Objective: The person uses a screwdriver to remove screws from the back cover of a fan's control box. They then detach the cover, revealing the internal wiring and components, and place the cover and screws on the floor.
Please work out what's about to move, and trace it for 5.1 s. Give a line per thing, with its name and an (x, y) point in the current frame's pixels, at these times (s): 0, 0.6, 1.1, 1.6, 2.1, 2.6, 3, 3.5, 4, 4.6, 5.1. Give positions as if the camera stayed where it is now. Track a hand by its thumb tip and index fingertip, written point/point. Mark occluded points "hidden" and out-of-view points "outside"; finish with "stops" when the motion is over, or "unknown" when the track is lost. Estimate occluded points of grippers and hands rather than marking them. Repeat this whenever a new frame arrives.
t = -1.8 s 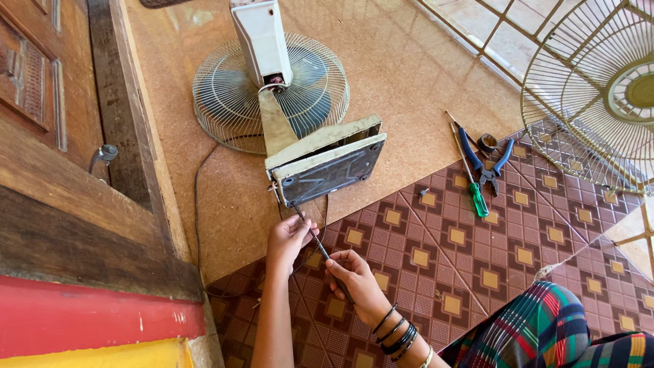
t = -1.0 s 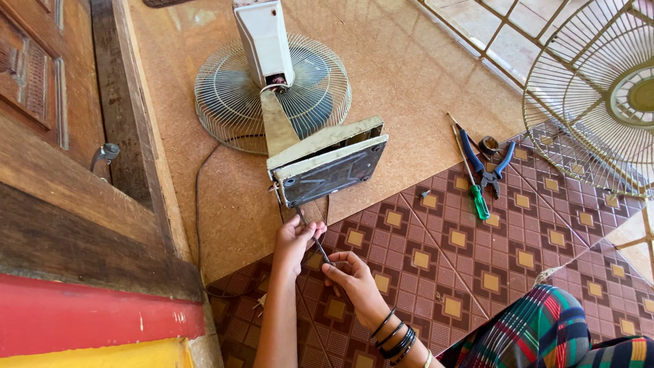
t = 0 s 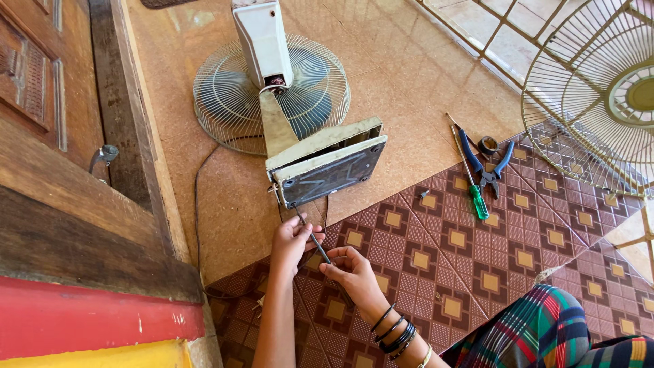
brown-handled screwdriver: (324, 255) (325, 254) (327, 253) (329, 252) (334, 247) (361, 240) (363, 243) (369, 240) (364, 232) hidden hidden
left hand: (310, 223)/(306, 212) (312, 226)/(304, 210) (309, 225)/(305, 210) (312, 224)/(310, 216) (304, 214)/(300, 211) (298, 205)/(296, 207) (294, 206)/(294, 206) (295, 209)/(297, 211) (292, 207)/(299, 206) (294, 206)/(301, 209) (292, 206)/(305, 207)
right hand: (323, 267)/(326, 257) (326, 262)/(326, 259) (326, 264)/(330, 255) (327, 265)/(333, 256) (342, 266)/(345, 252) (366, 259)/(364, 247) (366, 258)/(365, 247) (364, 255)/(370, 244) (357, 245)/(360, 233) (323, 189)/(307, 150) (329, 186)/(308, 150)

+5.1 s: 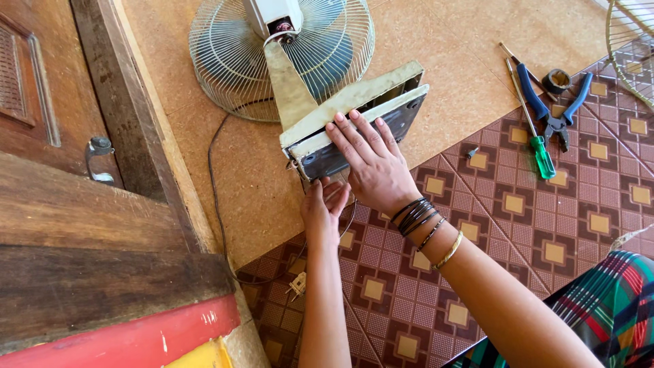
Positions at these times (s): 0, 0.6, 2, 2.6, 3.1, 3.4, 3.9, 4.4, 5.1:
right hand: (357, 162)/(331, 124) (357, 165)/(332, 123) (356, 168)/(331, 124) (350, 171)/(333, 125) (353, 171)/(333, 124) (357, 167)/(333, 125) (353, 163)/(331, 127) (358, 141)/(340, 124) (360, 143)/(340, 127)

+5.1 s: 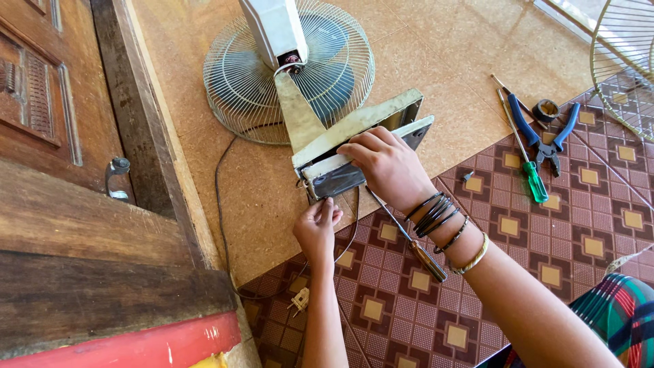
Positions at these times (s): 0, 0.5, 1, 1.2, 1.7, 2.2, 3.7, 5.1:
grey metal fan base cover: (368, 159) (370, 161) (379, 166) (382, 189) (386, 212) (391, 212) (406, 209) (411, 209)
left hand: (331, 201)/(333, 200) (331, 201)/(337, 201) (331, 201)/(338, 201) (327, 212)/(333, 209) (322, 203)/(328, 207) (315, 200)/(332, 204) (351, 213)/(351, 203) (337, 197)/(351, 200)
right hand: (361, 164)/(342, 149) (359, 165)/(344, 153) (369, 175)/(356, 162) (385, 202)/(372, 192) (399, 261)/(387, 248) (375, 272)/(380, 237) (357, 208)/(356, 197) (366, 235)/(372, 217)

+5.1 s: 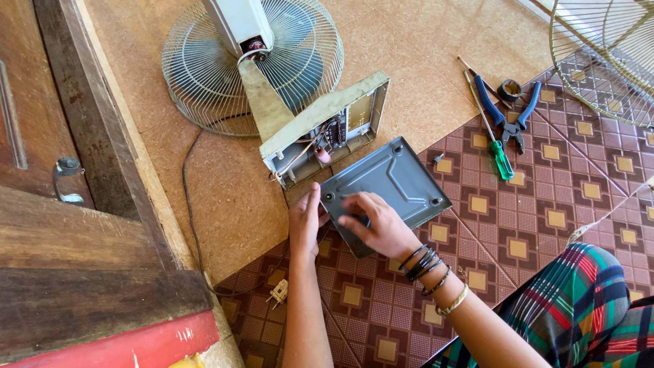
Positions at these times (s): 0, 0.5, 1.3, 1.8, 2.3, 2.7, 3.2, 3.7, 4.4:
grey metal fan base cover: (384, 196) (390, 192) (394, 192) (407, 180) (407, 180) (407, 180) (407, 180) (406, 192) (396, 178)
small rubber foot with screw: hidden hidden (329, 211) (351, 217) (398, 183) (409, 176) (419, 177) hidden hidden
left hand: (312, 188)/(326, 190) (331, 208)/(332, 193) (320, 209)/(326, 204) (350, 208)/(345, 194) (412, 192)/(402, 172) (418, 179)/(410, 166) (417, 179)/(412, 172) (441, 217)/(424, 188) (404, 181)/(417, 150)
right hand: (341, 225)/(346, 206) (356, 232)/(366, 228) (348, 239)/(360, 233) (359, 223)/(360, 206) (404, 201)/(404, 180) (412, 192)/(414, 174) (426, 178)/(427, 165) (454, 164)/(459, 152) (461, 166)/(460, 156)

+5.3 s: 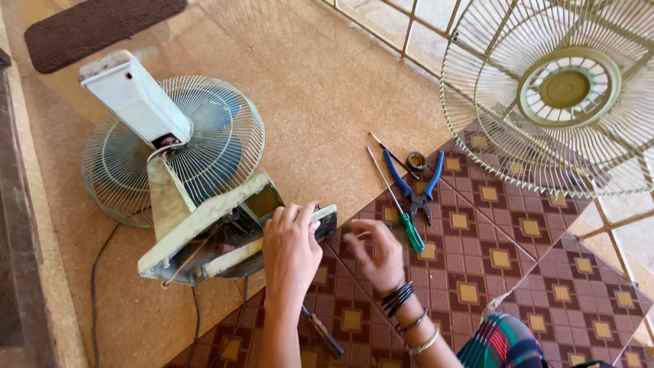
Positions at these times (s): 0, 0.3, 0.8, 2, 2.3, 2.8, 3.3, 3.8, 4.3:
grey metal fan base cover: (271, 245) (268, 247) (273, 244) (291, 265) stops
small rubber foot with screw: hidden hidden (340, 231) (368, 229) (366, 229) (369, 229) (362, 227) (355, 234) (369, 228)
left hand: (310, 226)/(309, 203) (309, 232)/(307, 202) (313, 228)/(314, 212) (346, 272)/(335, 262) (370, 235)/(360, 223) (364, 226)/(364, 219) (351, 223)/(356, 212) (349, 229)/(354, 220) (330, 220)/(329, 217)
right hand: (348, 237)/(354, 222) (318, 233)/(328, 216) (329, 230)/(335, 223) (367, 237)/(373, 222) (363, 238)/(366, 220) (367, 236)/(369, 214) (360, 238)/(362, 220) (356, 242)/(358, 226) (367, 234)/(371, 220)

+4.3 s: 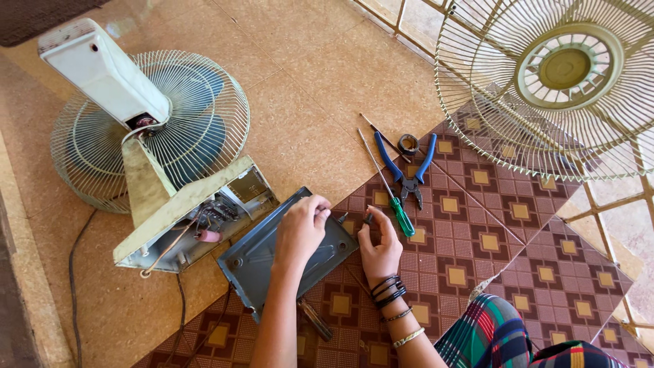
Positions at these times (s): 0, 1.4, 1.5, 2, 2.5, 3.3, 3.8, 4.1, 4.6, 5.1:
grey metal fan base cover: (287, 254) (287, 254) (285, 257) (288, 258) (261, 233) (265, 220) (268, 218) (263, 218) (260, 220) (261, 226)
left hand: (326, 210)/(325, 207) (353, 248)/(310, 186) (360, 266)/(315, 188) (344, 262)/(361, 208) (311, 214)/(322, 179) (313, 194)/(301, 187) (316, 192)/(303, 187) (312, 190)/(298, 182) (308, 189)/(293, 178) (307, 195)/(294, 184)
right hand: (365, 225)/(369, 211) (350, 233)/(352, 224) (351, 235)/(353, 226) (360, 234)/(362, 230) (344, 237)/(352, 216) (320, 239)/(332, 218) (324, 235)/(332, 213) (324, 236)/(334, 202) (323, 230)/(331, 219) (333, 244)/(335, 232)

